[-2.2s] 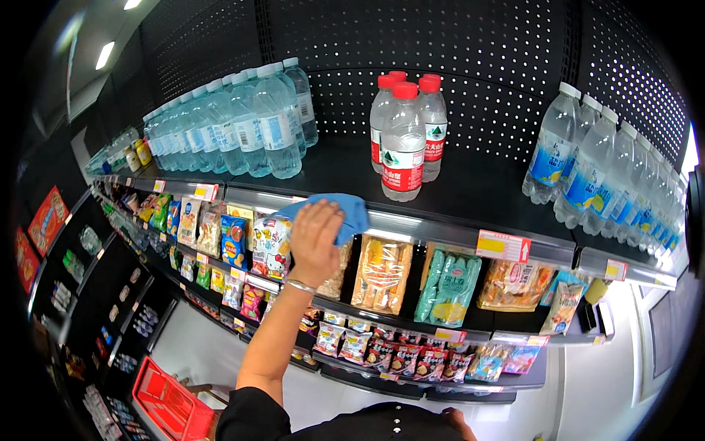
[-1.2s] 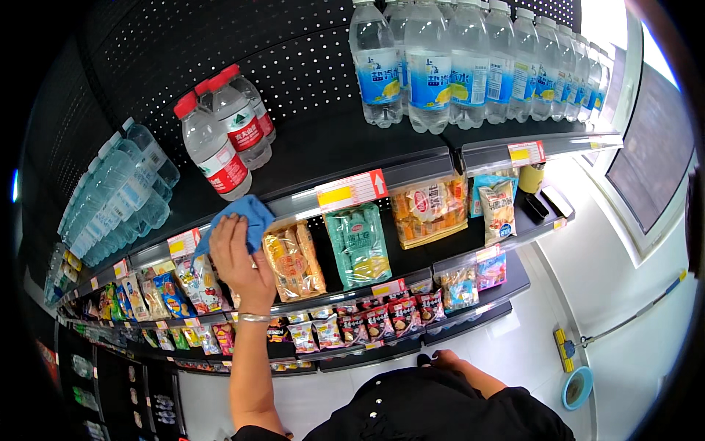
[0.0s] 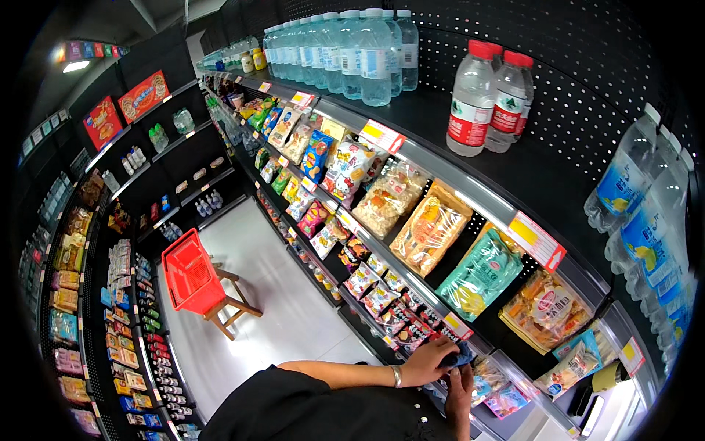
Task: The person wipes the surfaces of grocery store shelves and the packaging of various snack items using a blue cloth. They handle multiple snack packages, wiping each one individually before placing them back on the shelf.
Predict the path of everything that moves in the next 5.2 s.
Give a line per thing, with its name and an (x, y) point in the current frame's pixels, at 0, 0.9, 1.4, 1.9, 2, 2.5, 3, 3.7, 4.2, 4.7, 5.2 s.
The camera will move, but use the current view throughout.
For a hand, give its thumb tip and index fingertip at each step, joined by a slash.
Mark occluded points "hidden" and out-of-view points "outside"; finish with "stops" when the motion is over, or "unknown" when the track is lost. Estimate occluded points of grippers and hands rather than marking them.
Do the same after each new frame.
blue cloth: (458, 355) (428, 155) (367, 125) (341, 128) (352, 161) (412, 292) (390, 270) (327, 215) (299, 180) (306, 103) (300, 106)
left hand: (449, 365)/(456, 350) (431, 191)/(428, 172) (372, 148)/(367, 127) (339, 139)/(337, 127) (346, 168)/(345, 159) (411, 307)/(422, 298) (385, 283)/(396, 276) (324, 219)/(329, 212) (293, 187)/(296, 176) (300, 114)/(303, 102) (297, 114)/(299, 103)
right hand: (455, 370)/(457, 357) (387, 339)/(397, 317) (360, 325)/(363, 315) (344, 325)/(346, 316) (348, 326)/(350, 316) (381, 350)/(383, 336) (380, 346)/(385, 334) (302, 263)/(309, 252) (289, 245)/(296, 237) (290, 237)/(296, 231) (302, 244)/(310, 238)

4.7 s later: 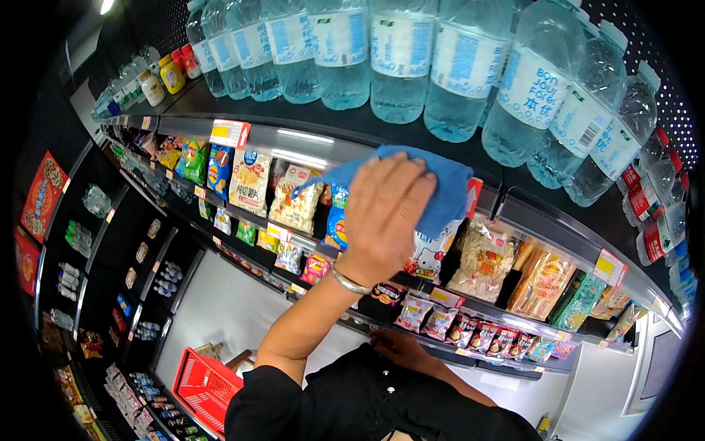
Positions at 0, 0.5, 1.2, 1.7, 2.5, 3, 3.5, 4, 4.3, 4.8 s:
blue cloth: (430, 185) (378, 178) (193, 131) (185, 157) (255, 253) (205, 222) (191, 208) (202, 227) (216, 234) (213, 240)
left hand: (419, 213)/(420, 181) (380, 199)/(373, 171) (193, 141)/(189, 126) (184, 164)/(180, 151) (249, 243)/(259, 243) (200, 220)/(205, 217) (185, 192)/(194, 192) (197, 209)/(202, 211) (192, 179)/(190, 174) (209, 158)/(210, 153)
right hand: (377, 350)/(374, 335) (386, 342)/(385, 327) (297, 300)/(299, 287) (269, 288)/(272, 276) (262, 251)/(271, 244) (206, 217)/(213, 214) (199, 206)/(209, 205) (209, 217)/(216, 219) (218, 231)/(227, 230) (217, 239)/(224, 235)

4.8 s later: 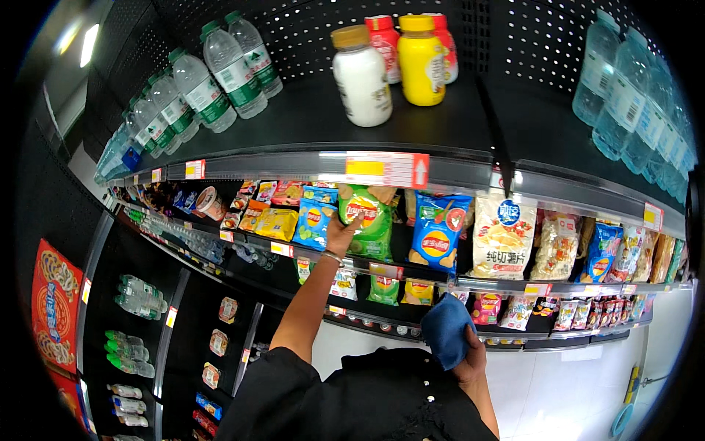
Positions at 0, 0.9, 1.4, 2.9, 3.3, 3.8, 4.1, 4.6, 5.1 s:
blue cloth: (446, 330) (414, 330) (422, 328) (398, 303) (381, 315) (401, 292) (389, 329) (420, 272) (448, 264)
green Lay's chip bag: (368, 222) (290, 202) (275, 199) stops
black Lay's chip bag: hidden (379, 208) (379, 208) (380, 330) (382, 305) (382, 324) (379, 309) (397, 318) (392, 295)
left hand: (362, 215)/(351, 208) (282, 190)/(256, 184) (366, 185)/(363, 182) (371, 305)/(389, 298) (362, 296)/(392, 292) (357, 301)/(385, 291) (348, 298)/(386, 294) (368, 301)/(403, 299) (367, 284)/(399, 283)
right hand: (469, 328)/(450, 317) (432, 327)/(421, 317) (440, 326)/(430, 316) (391, 335)/(386, 304) (376, 352)/(361, 320) (391, 322)/(393, 291) (382, 364)/(372, 332) (423, 294)/(425, 269) (469, 271)/(446, 266)

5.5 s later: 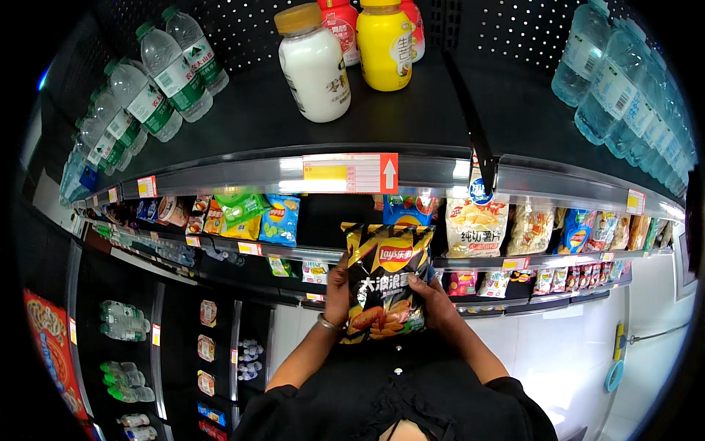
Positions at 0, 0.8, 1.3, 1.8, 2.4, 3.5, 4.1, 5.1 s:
blue cloth: (431, 276) (366, 272) (391, 304) (387, 306) (385, 300) (412, 273) (397, 287) (420, 309)
black Lay's chip bag: (386, 282) (355, 317) (349, 286) (336, 196) hidden (341, 186) stops
blue Lay's chip bag: (409, 211) (409, 211) (409, 211) (409, 211) (409, 211) (397, 256) (391, 304) (385, 304)
left hand: (355, 263)/(367, 255) (344, 286)/(370, 276) (325, 258)/(345, 250) (292, 163)/(296, 158) (335, 185)/(327, 177) (400, 288)/(403, 270) (391, 309)/(396, 294) (369, 293)/(383, 288)
right hand: (408, 276)/(407, 265) (368, 309)/(370, 273) (394, 322)/(391, 307) (399, 317)/(397, 322) (396, 311)/(393, 315) (414, 294)/(415, 268) (392, 304)/(394, 273) (407, 319)/(409, 299)

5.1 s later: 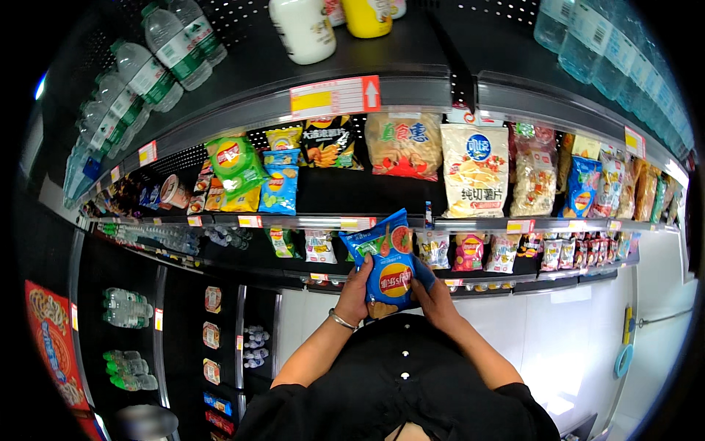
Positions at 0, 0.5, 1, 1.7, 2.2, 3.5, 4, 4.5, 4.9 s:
blue cloth: (423, 273) (414, 286) (399, 292) (403, 283) (424, 271) (454, 245) (450, 264) (386, 268) (355, 278)
blue Lay's chip bag: (384, 265) (372, 253) (326, 201) (306, 176) stops
clear snack bag with red trim: (403, 144) (403, 144) (403, 144) (403, 144) (415, 146) (425, 240) (385, 274) hidden hidden
left hand: (369, 255)/(383, 252) (361, 254)/(363, 250) (309, 198)/(310, 199) (298, 179)/(274, 168) (389, 154)/(382, 146) (343, 223)/(364, 225) (369, 269)/(387, 265) unknown
right hand: (410, 283)/(411, 263) (400, 294)/(408, 270) (397, 294)/(402, 277) (403, 285)/(407, 271) (423, 274)/(426, 261) (436, 246)/(432, 234) (446, 260)/(443, 251) (386, 306)/(375, 270) (368, 313)/(345, 282)

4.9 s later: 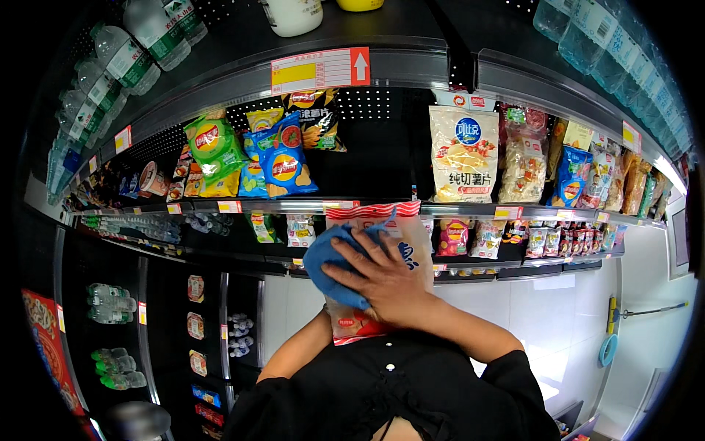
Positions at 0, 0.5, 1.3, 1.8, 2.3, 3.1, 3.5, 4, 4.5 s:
blue cloth: (339, 265) (389, 222) (351, 240) (376, 211) (429, 244) (433, 242) (367, 247) (358, 284) (392, 222)
clear snack bag with red trim: hidden hidden hidden hidden (393, 217) (372, 275) (372, 277) (374, 274) (375, 270)
right hand: (353, 301)/(329, 269) (394, 254)/(391, 221) (375, 278)/(345, 247) (381, 256)/(368, 211) (394, 277)/(409, 223) (436, 245)/(427, 238) (379, 281)/(370, 242) (372, 321)/(352, 290) (399, 258)/(392, 223)

